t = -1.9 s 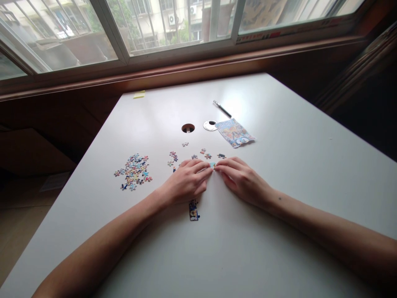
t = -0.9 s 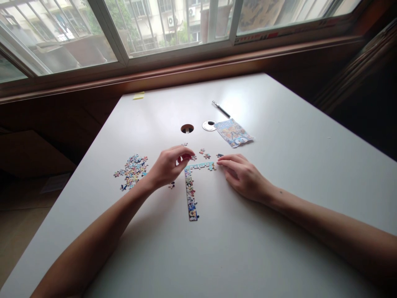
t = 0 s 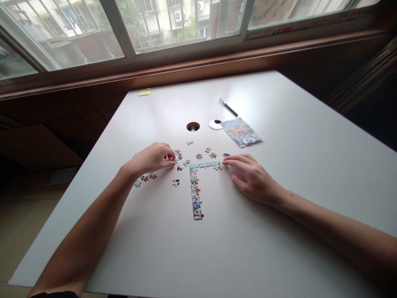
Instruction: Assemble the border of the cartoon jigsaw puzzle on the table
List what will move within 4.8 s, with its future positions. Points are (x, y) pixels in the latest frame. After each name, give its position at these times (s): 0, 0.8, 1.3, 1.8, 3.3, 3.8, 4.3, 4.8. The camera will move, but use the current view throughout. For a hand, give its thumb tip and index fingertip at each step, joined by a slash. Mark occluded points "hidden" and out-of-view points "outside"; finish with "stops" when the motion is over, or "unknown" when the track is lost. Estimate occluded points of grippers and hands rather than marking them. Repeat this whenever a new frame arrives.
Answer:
pale multicolored jigsaw piece: hidden hidden (173, 163) (173, 163) (218, 180) (223, 171) stops
left hand: (176, 163)/(176, 164) (172, 162)/(176, 163) (175, 161)/(179, 163) (175, 160)/(179, 161) (218, 179)/(220, 175) (207, 171)/(215, 171) (211, 179)/(221, 175) (211, 180)/(221, 176)
right hand: (234, 174)/(221, 165) (233, 174)/(222, 165) (233, 174)/(221, 165) (233, 174)/(222, 164) (226, 181)/(222, 178) (228, 172)/(226, 168) (227, 172)/(224, 169) (228, 172)/(223, 171)

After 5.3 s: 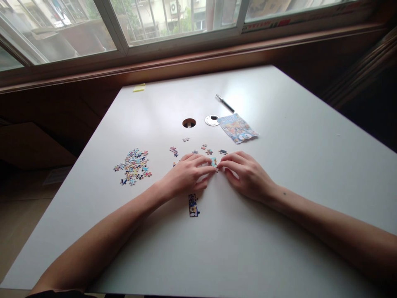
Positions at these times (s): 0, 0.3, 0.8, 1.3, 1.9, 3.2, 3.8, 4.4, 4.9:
left hand: (208, 177)/(217, 172) (208, 177)/(218, 171) (208, 178)/(217, 171) (208, 177)/(216, 171) (209, 176)/(216, 171) (194, 204)/(193, 171) (169, 173)/(168, 176) (172, 182)/(171, 185) (172, 183)/(170, 186)
right hand: (226, 169)/(217, 168) (228, 171)/(215, 170) (228, 171)/(215, 168) (227, 173)/(213, 169) (228, 173)/(214, 167) (228, 174)/(213, 169) (230, 173)/(224, 172) (229, 173)/(227, 175) (230, 172)/(227, 175)

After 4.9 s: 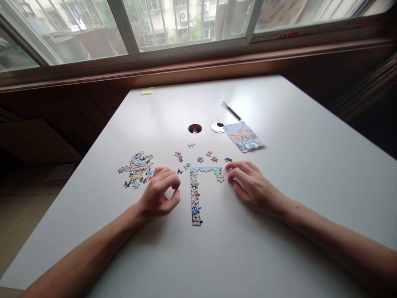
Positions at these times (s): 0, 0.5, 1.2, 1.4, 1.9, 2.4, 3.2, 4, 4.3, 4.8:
gray-blue patterned jigsaw piece: (187, 166) (187, 166) (187, 166) (187, 166) (187, 166) (187, 166) (187, 164) (223, 178) (223, 176) (222, 184)
left hand: (176, 190)/(174, 192) (173, 193)/(172, 195) (171, 198)/(169, 197) (171, 198)/(169, 197) (171, 198)/(169, 197) (177, 175)/(182, 174) (186, 165)/(191, 167) (221, 179)/(221, 177) (217, 177)/(220, 177) (214, 186)/(224, 185)
right hand: (235, 182)/(232, 184) (235, 182)/(232, 184) (234, 182)/(232, 184) (235, 182)/(232, 184) (235, 182)/(232, 185) (235, 182)/(231, 184) (235, 182)/(232, 184) (229, 183)/(230, 180) (231, 179)/(230, 175) (228, 185)/(226, 183)

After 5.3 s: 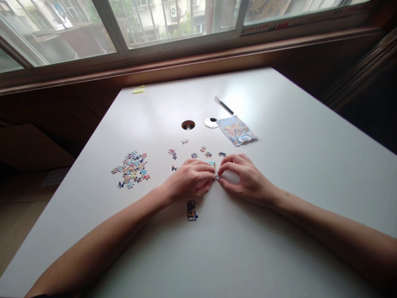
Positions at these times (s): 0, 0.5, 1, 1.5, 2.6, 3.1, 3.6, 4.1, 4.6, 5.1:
green and pink jigsaw piece: (194, 155) (194, 155) (194, 155) (194, 155) (194, 155) (194, 155) (190, 154) (180, 152) stops
left hand: (211, 182)/(218, 182) (211, 182)/(218, 182) (210, 184)/(217, 182) (209, 184)/(217, 182) (211, 178)/(217, 179) (192, 156)/(195, 152) (190, 153)/(190, 152) (180, 151)/(183, 150) (165, 152)/(164, 151) (174, 147)/(174, 150)
right hand: (222, 179)/(220, 176) (226, 176)/(220, 178) (230, 173)/(220, 175) (230, 173)/(218, 177) (231, 175)/(221, 178) stops

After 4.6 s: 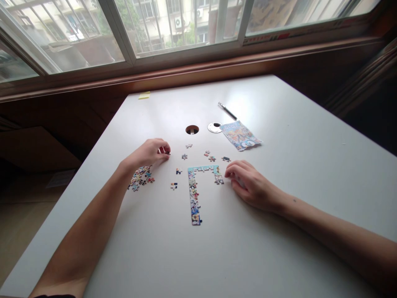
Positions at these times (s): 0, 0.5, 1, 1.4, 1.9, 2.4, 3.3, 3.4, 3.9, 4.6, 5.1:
dark blue jigsaw piece: (226, 159) (226, 159) (226, 159) (226, 159) (223, 160) (233, 169) (207, 181) (204, 174) (205, 175) hidden hidden
navy, white and yellow jigsaw piece: (174, 185) (174, 185) (174, 185) (176, 183) (178, 172) hidden hidden hidden hidden hidden hidden
left hand: (170, 156)/(169, 155) (178, 151)/(178, 154) (179, 174)/(175, 173) (173, 185)/(170, 179) (181, 165)/(187, 159) (197, 167)/(202, 170) (194, 165)/(200, 164) (189, 159)/(194, 160) (204, 175)/(205, 179) (194, 153)/(197, 154) (204, 154)/(204, 154)
right hand: (235, 181)/(228, 181) (235, 181)/(229, 181) (234, 181)/(229, 180) (234, 182)/(228, 180) (233, 175)/(224, 168) (234, 172)/(234, 172) (230, 179)/(231, 170) (231, 173)/(233, 169) (230, 176)/(231, 174) (231, 177)/(230, 173) (232, 177)/(233, 175)

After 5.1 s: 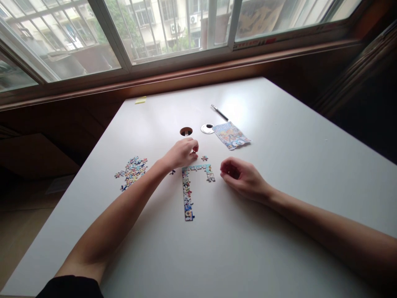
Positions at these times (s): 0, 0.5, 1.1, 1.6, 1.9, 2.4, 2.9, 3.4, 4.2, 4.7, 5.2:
red and pink jigsaw piece: (197, 154) (212, 187) (211, 191) (210, 189) (209, 189) (212, 191) (213, 189) (216, 193) (192, 162) stops
left hand: (196, 155)/(197, 154) (212, 186)/(211, 190) (209, 186)/(214, 193) (213, 194)/(212, 191) (210, 193)/(210, 189) (213, 190)/(205, 189) (211, 194)/(216, 191) (213, 194)/(216, 196) (188, 159)/(194, 160) (174, 155)/(176, 156) (171, 153)/(172, 153)

